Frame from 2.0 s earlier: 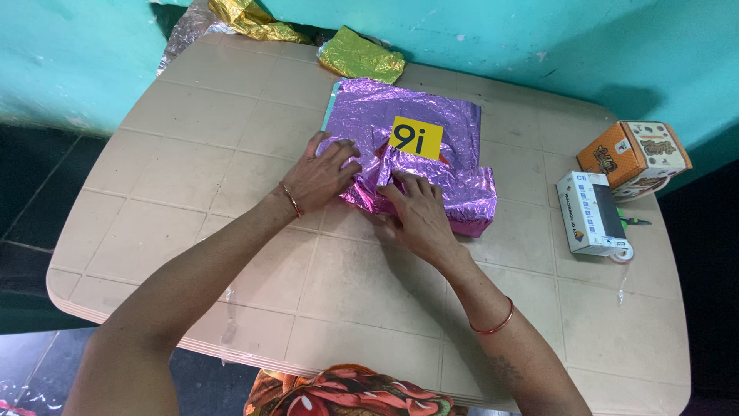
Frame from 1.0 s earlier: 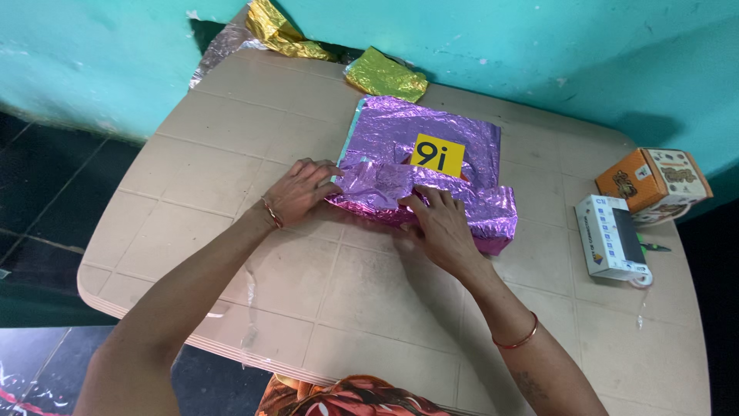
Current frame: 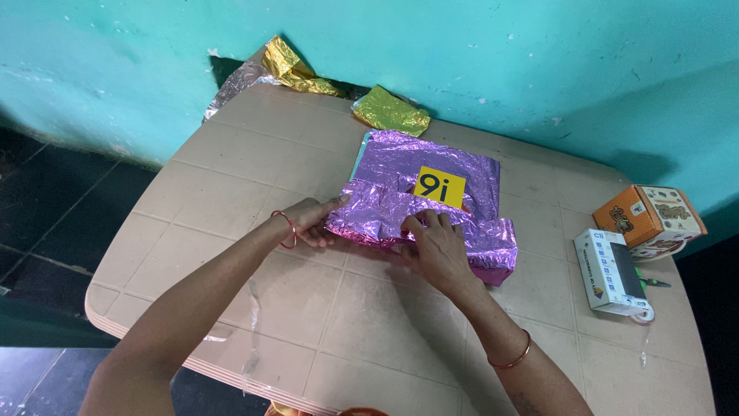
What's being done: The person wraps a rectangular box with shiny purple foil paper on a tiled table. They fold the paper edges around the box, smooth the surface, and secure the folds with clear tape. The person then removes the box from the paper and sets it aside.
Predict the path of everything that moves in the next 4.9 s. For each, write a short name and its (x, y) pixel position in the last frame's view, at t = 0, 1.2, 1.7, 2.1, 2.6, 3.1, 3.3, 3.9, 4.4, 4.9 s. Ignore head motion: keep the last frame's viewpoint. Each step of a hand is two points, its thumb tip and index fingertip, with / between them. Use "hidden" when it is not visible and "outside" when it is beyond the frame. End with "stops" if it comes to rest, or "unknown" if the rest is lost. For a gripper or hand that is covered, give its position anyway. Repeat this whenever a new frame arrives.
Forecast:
purple foil wrapping paper: (425, 208) (419, 206) (431, 203) (442, 206) (456, 208) (456, 214) stops
left hand: (346, 196)/(333, 229) (346, 216)/(325, 201) (368, 206)/(354, 195) (395, 206)/(379, 188) (432, 221)/(420, 195) (438, 234)/(433, 222) (438, 227)/(435, 231) (431, 206)/(432, 206) (434, 225)/(445, 221) (432, 258)/(443, 233)
right hand: (399, 250)/(407, 231) (390, 243)/(410, 209) (393, 240)/(411, 212) (419, 222)/(425, 206) (447, 225)/(449, 212) (457, 232)/(452, 221) (459, 233)/(459, 222) (441, 269)/(441, 248) (439, 275)/(440, 249) (478, 264)/(478, 250)

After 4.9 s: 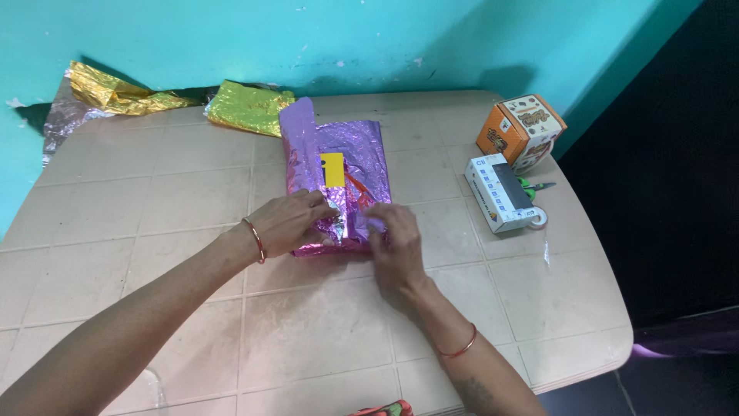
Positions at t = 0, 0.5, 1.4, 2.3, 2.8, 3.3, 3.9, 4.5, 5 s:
left hand: (328, 242)/(332, 211) (319, 252)/(327, 214) (325, 247)/(330, 213) (316, 220)/(326, 214) (321, 226)/(322, 220) (326, 225)/(332, 222) (329, 227)/(335, 219) (316, 266)/(281, 256) (297, 257)/(285, 253)
right hand: (373, 230)/(367, 217) (382, 217)/(385, 203) (407, 207)/(408, 198) (343, 248)/(340, 227) (344, 252)/(340, 231) (342, 252)/(337, 241) (343, 247)/(341, 240) stops

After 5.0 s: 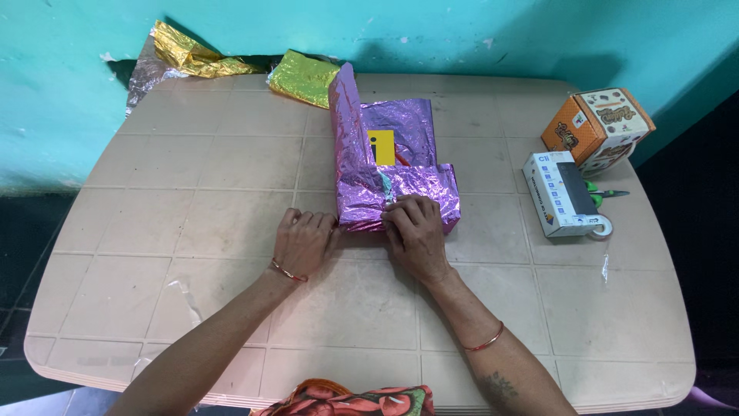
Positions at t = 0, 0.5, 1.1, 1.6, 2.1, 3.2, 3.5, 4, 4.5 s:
left hand: (339, 230)/(328, 225) (343, 223)/(336, 213) (371, 201)/(384, 188) (379, 206)/(383, 200) (372, 217)/(380, 207) (374, 218)/(382, 208) (375, 218)/(382, 209) (377, 216)/(379, 212) (379, 219)/(406, 209)
right hand: (385, 224)/(386, 216) (386, 223)/(387, 217) (388, 219)/(391, 213) (391, 219)/(392, 211) (422, 208)/(426, 198) (408, 232)/(405, 225) (404, 235)/(404, 231) (397, 228)/(401, 220) (403, 225)/(401, 218)

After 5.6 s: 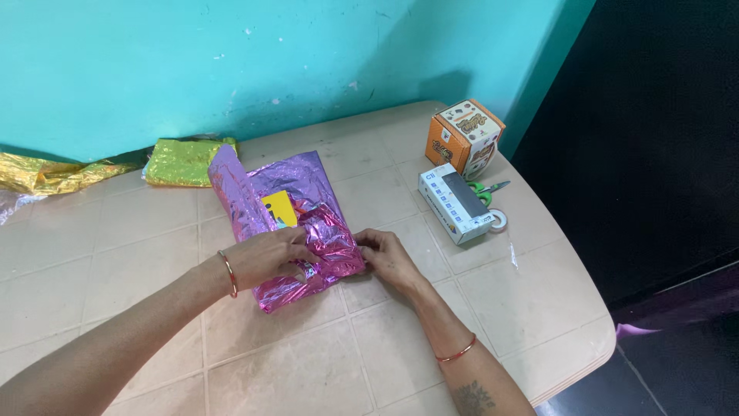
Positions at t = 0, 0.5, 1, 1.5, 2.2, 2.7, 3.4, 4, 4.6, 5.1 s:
left hand: (301, 283)/(316, 261) (296, 281)/(311, 257) (301, 281)/(319, 249) (301, 277)/(304, 236) (298, 277)/(309, 234) (301, 282)/(319, 253) (297, 282)/(318, 250) (299, 282)/(309, 250) (299, 279)/(286, 211) (302, 276)/(270, 206)
right hand: (359, 249)/(348, 244) (365, 257)/(360, 240) (351, 236)/(355, 218) (337, 214)/(337, 215) (331, 239)/(332, 222) (335, 213)/(337, 223) (357, 234)/(358, 240) (336, 230)/(340, 232) (319, 213)/(318, 215) (323, 222)/(331, 215)

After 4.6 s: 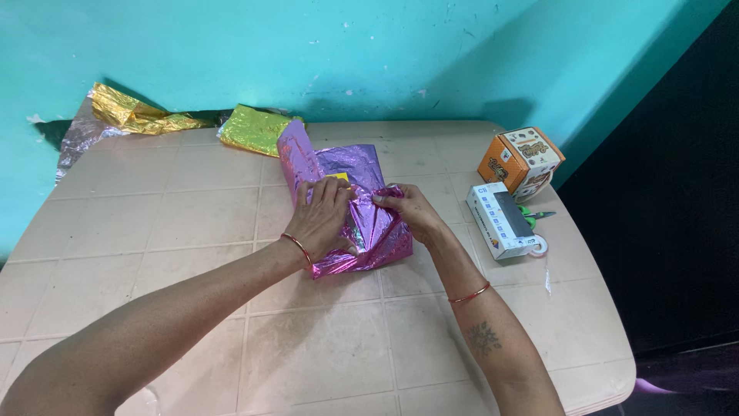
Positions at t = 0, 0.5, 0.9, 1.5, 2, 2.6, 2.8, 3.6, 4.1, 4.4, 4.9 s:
purple foil wrapping paper: (346, 202) (346, 204) (345, 207) (319, 219) (311, 214) (319, 215) (320, 216) (330, 213) (341, 214) (349, 209) (345, 207)
left hand: (350, 255)/(353, 191) (354, 253)/(340, 183) (349, 273)/(319, 215) (263, 250)/(253, 256) (252, 263)/(252, 247) (263, 255)/(241, 236) (264, 255)/(245, 229) (281, 245)/(267, 220) (318, 228)/(306, 205) (345, 223)/(334, 201) (355, 225)/(347, 207)
right hand: (378, 200)/(375, 202) (388, 207)/(396, 202) (391, 230)/(395, 226) (349, 246)/(351, 237) (298, 284)/(303, 240) (316, 277)/(307, 235) (314, 273)/(308, 234) (315, 274)/(318, 238) (337, 254)/(335, 225) (361, 237)/(348, 214) (365, 252)/(374, 235)

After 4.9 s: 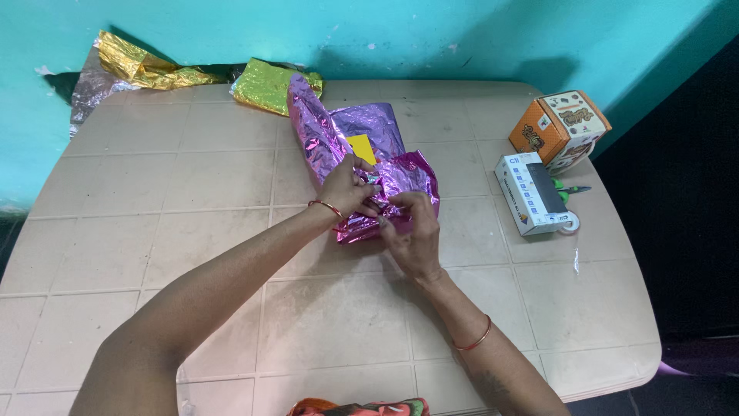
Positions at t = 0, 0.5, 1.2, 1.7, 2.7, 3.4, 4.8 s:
purple foil wrapping paper: (366, 169) (366, 171) (369, 168) (370, 164) (369, 174) (374, 181) (379, 186)
yellow box marked 9i: (360, 149) (361, 150) (364, 149) (368, 144) (366, 152) (376, 159) (375, 165)
left hand: (376, 189)/(369, 170) (375, 182)/(371, 173) (384, 184)/(381, 175) (374, 160)/(381, 172) (378, 232)/(394, 209) (362, 246)/(374, 222) (365, 249)/(380, 223)
right hand: (387, 218)/(396, 201) (388, 229)/(400, 209) (385, 218)/(406, 201) (407, 204)/(420, 196) (415, 242)/(407, 235) (403, 195)/(406, 207) (442, 186)/(444, 186)

